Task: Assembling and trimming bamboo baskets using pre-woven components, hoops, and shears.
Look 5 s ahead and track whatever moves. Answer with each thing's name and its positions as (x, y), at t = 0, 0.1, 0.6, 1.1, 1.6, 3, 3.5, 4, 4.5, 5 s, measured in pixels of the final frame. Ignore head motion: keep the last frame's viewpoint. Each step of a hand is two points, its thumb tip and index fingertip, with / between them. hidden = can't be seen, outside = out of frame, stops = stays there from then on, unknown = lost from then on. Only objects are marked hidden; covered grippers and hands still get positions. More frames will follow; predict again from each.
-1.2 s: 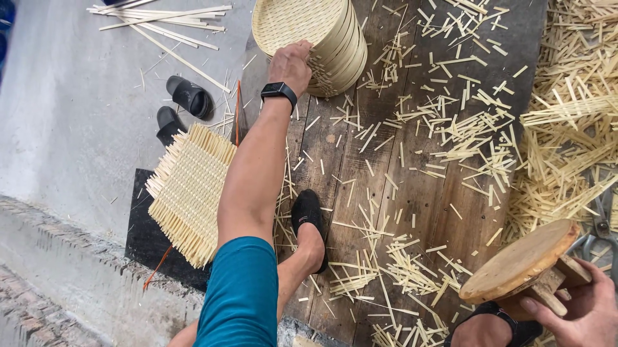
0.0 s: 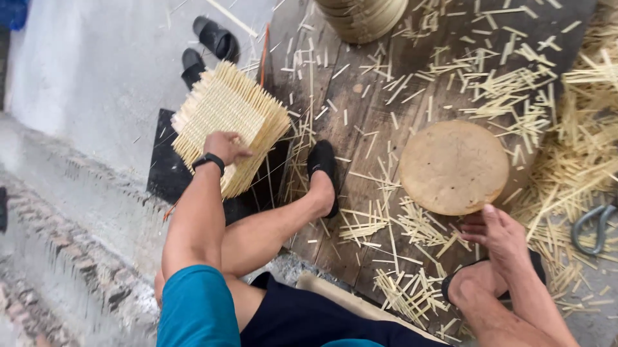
square woven bamboo mat: (220, 120) (216, 119) (463, 170) (458, 164) (449, 157) (469, 167) stops
thin bamboo hoop: hidden hidden hidden hidden outside (530, 281) (515, 167) (506, 146) (487, 165) (459, 166)
left hand: (249, 155)/(238, 142) (233, 145)/(229, 136) (426, 215)/(435, 209) (400, 160)/(396, 156) (402, 156)/(380, 132) (472, 121)/(464, 182) (440, 102)/(448, 121) (425, 93)/(427, 116) (426, 105)/(425, 125) (410, 151)/(408, 145)
right hand: (488, 207)/(475, 210) (502, 208)/(489, 209) (552, 184)/(514, 179) (507, 194)/(517, 185) outside (490, 187)/(491, 179) outside/(613, 159) outside/(593, 176) (595, 147)/(568, 178) (516, 171)/(522, 168)

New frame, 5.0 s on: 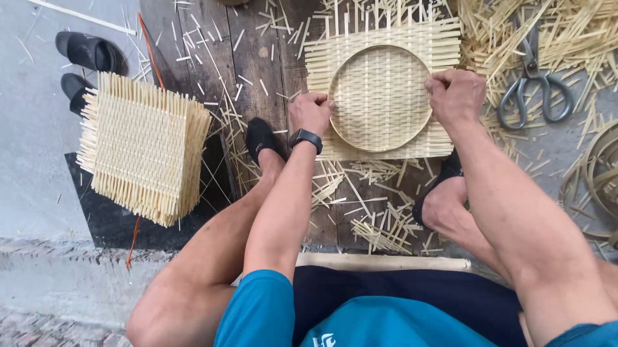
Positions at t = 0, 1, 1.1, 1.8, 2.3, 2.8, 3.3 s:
square woven bamboo mat: (381, 92) (381, 92) (381, 92) (389, 51) (389, 66) (392, 72) (397, 80)
thin bamboo hoop: (380, 98) (384, 99) (380, 99) (390, 85) (381, 99) stops
left hand: (331, 102)/(327, 97) (331, 106)/(326, 98) (329, 107)/(324, 99) (367, 42)/(371, 40) (367, 44)/(368, 47) (373, 41)/(367, 51) (339, 69)/(335, 83)
right hand: (429, 83)/(433, 78) (433, 77)/(441, 72) (432, 76)/(440, 70) (353, 135)/(348, 107) (365, 103)/(367, 76) (395, 35)/(398, 49) (345, 53)/(365, 54)

